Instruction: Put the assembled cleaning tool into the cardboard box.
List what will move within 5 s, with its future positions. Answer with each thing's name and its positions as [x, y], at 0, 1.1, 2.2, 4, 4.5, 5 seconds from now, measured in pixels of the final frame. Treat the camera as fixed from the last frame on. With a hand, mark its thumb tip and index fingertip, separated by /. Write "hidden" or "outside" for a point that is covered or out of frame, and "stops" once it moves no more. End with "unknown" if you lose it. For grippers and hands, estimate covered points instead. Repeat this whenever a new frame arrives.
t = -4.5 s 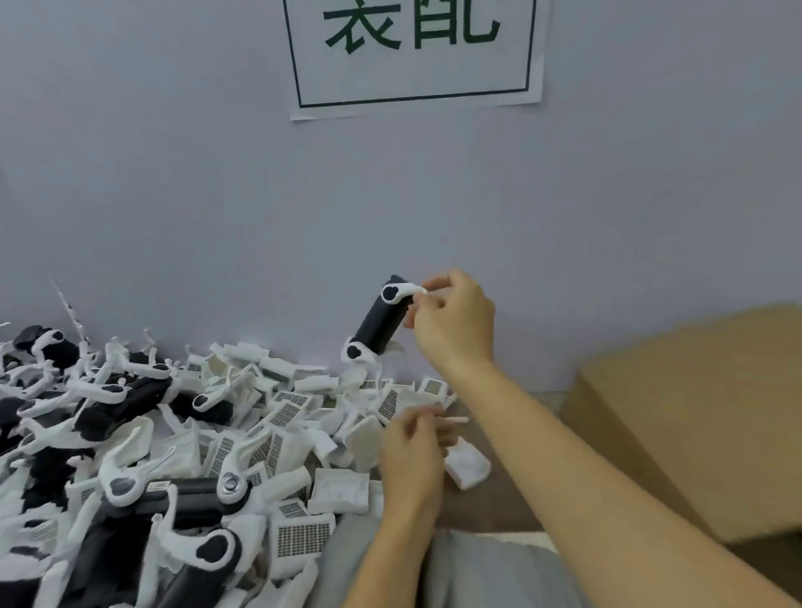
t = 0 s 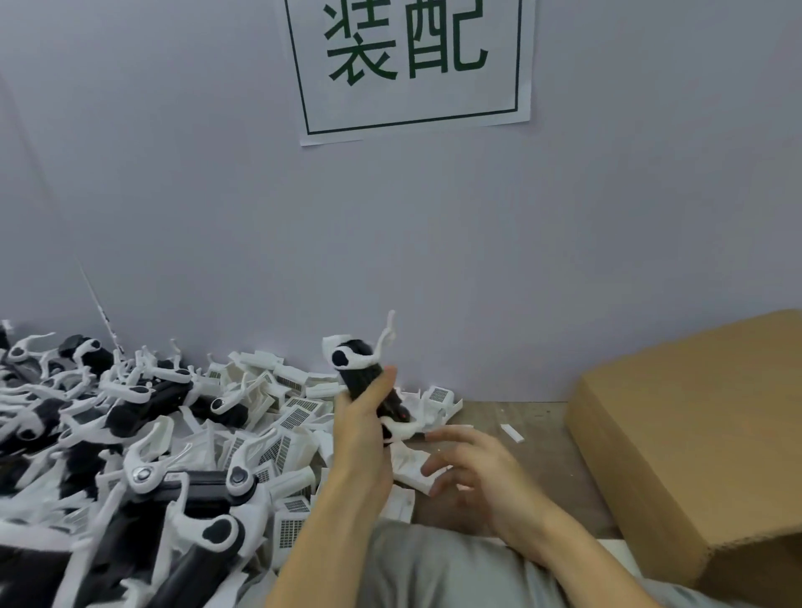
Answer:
white grid filter cover: [414, 469] [469, 436] [447, 433] hidden hidden hidden
black and white handle: [190, 486] [190, 486] [190, 486] [190, 486] [315, 468] [415, 454]

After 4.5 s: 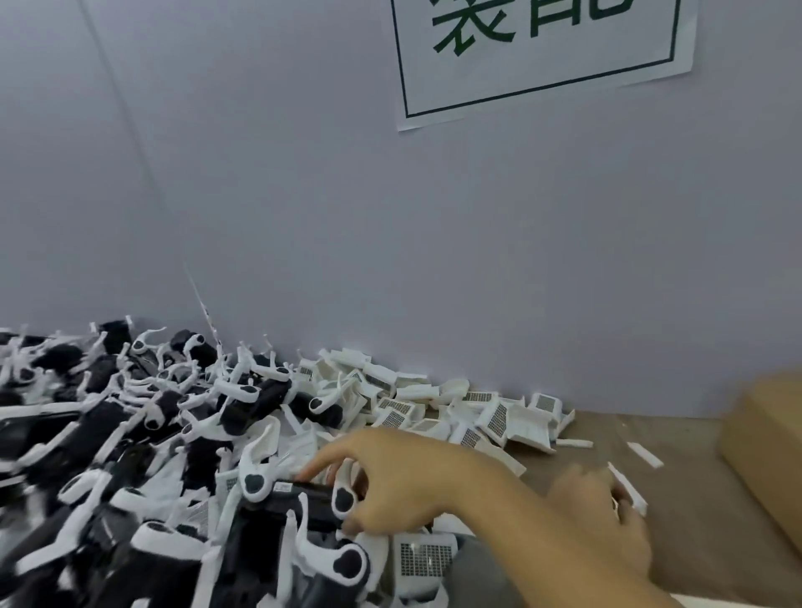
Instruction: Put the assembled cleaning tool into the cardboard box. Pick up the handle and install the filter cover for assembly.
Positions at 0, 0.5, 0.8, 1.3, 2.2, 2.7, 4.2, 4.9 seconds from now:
black and white handle: [444, 494] [553, 483] [612, 477] [513, 417] [642, 429] [483, 428] [528, 434] [523, 436]

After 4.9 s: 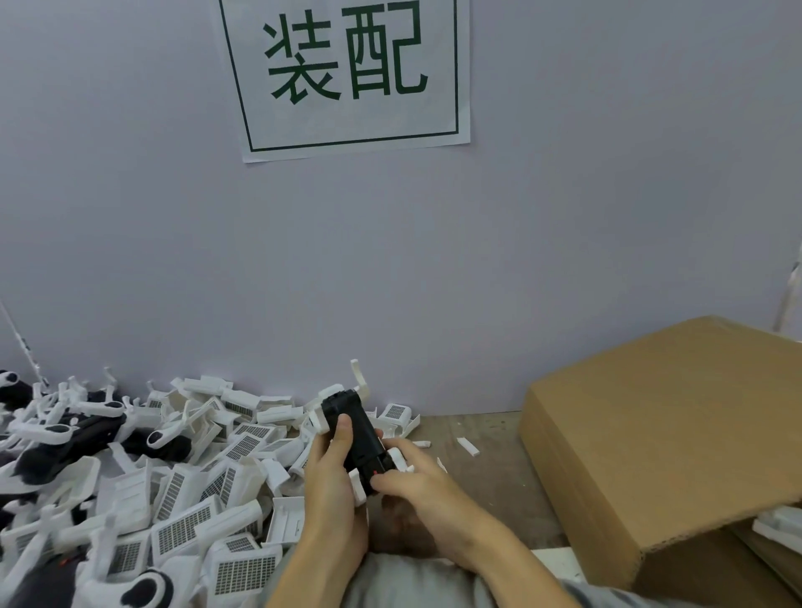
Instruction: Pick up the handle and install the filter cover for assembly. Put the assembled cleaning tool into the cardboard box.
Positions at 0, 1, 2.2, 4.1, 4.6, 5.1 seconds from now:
black and white handle: [358, 441] [378, 441] [401, 445] hidden hidden hidden
white grid filter cover: hidden [445, 443] [400, 459] hidden hidden hidden
black and white handle: [159, 444] [159, 444] [159, 444] [159, 444] [159, 445] [378, 392]
left hand: [346, 413]/[362, 417] [388, 410]/[385, 417] [391, 424]/[410, 427] unknown
right hand: [373, 487]/[353, 454] [426, 423]/[478, 441] [400, 425]/[395, 432] [215, 460]/[201, 449] [188, 433]/[185, 423] [409, 390]/[394, 403]

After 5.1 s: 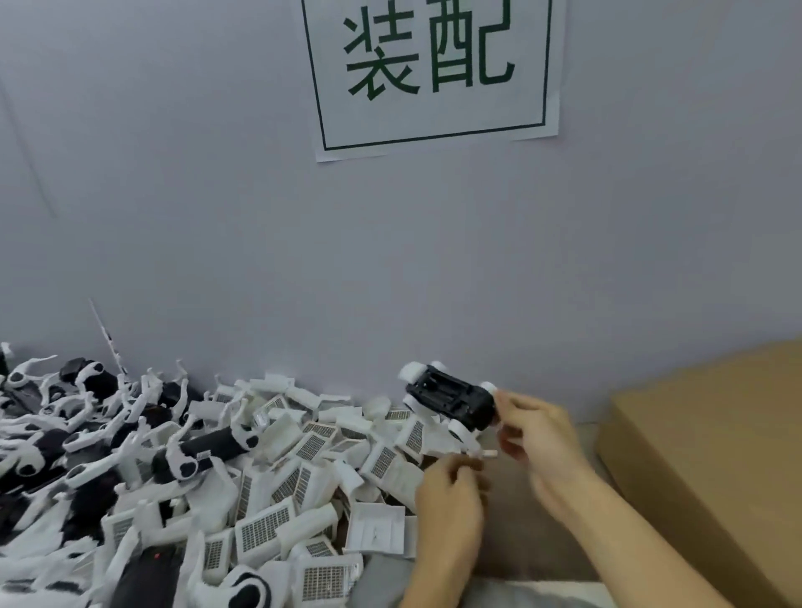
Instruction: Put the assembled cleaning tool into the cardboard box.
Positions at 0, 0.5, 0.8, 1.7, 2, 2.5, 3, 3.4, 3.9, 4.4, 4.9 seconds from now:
black and white handle: [449, 397] [439, 438] [451, 450] [435, 447] [416, 452] [444, 457] [434, 463] [440, 457] [441, 458] [401, 450] [432, 462]
white grid filter cover: [441, 440] [441, 440] [441, 440] [441, 440] [441, 440] [441, 440] [441, 440] [441, 440] [441, 440] [441, 440] [523, 458]
left hand: [461, 467]/[484, 466] [440, 423]/[449, 431] [453, 434]/[455, 438] [422, 420]/[447, 423] [415, 414]/[462, 437] [446, 431]/[453, 437] [427, 432]/[444, 443] [433, 428]/[433, 422] [433, 427]/[431, 422] [379, 424]/[409, 413] [420, 425]/[432, 425]
right hand: [488, 398]/[474, 412] [464, 466]/[458, 434] [451, 506]/[472, 467] [513, 442]/[500, 434] [467, 450]/[450, 482] [461, 478]/[453, 466] [451, 500]/[431, 476] [450, 487]/[433, 474] [454, 494]/[447, 490] [469, 449]/[441, 437] [547, 428]/[528, 433]

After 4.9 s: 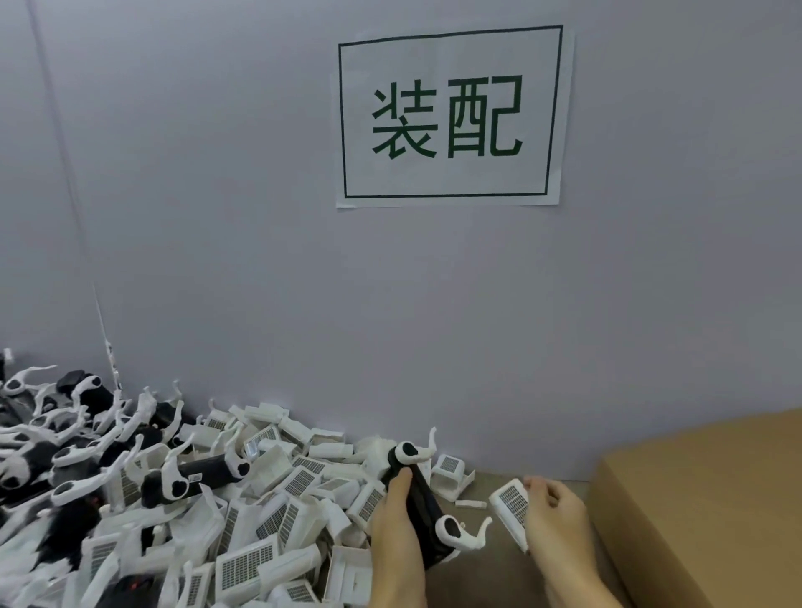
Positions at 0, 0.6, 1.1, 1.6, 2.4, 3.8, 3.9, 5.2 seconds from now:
black and white handle: [420, 508] [465, 501] [461, 507] [464, 504] [455, 502] [456, 499] [451, 495] hidden
white grid filter cover: [511, 511] [478, 499] [493, 510] [473, 516] [461, 508] [458, 501] [452, 496] hidden
left hand: [411, 468]/[423, 469] [470, 489]/[465, 471] [481, 494]/[471, 474] [467, 493]/[458, 471] [460, 477]/[455, 459] [452, 490]/[461, 482] [450, 486]/[445, 488] [442, 509]/[470, 502]
right hand: [536, 482]/[517, 486] [507, 470]/[492, 479] [532, 477]/[508, 512] [505, 484]/[487, 503] [474, 479]/[455, 478] [461, 488]/[448, 484] [463, 483]/[453, 477] [646, 428]/[627, 411]

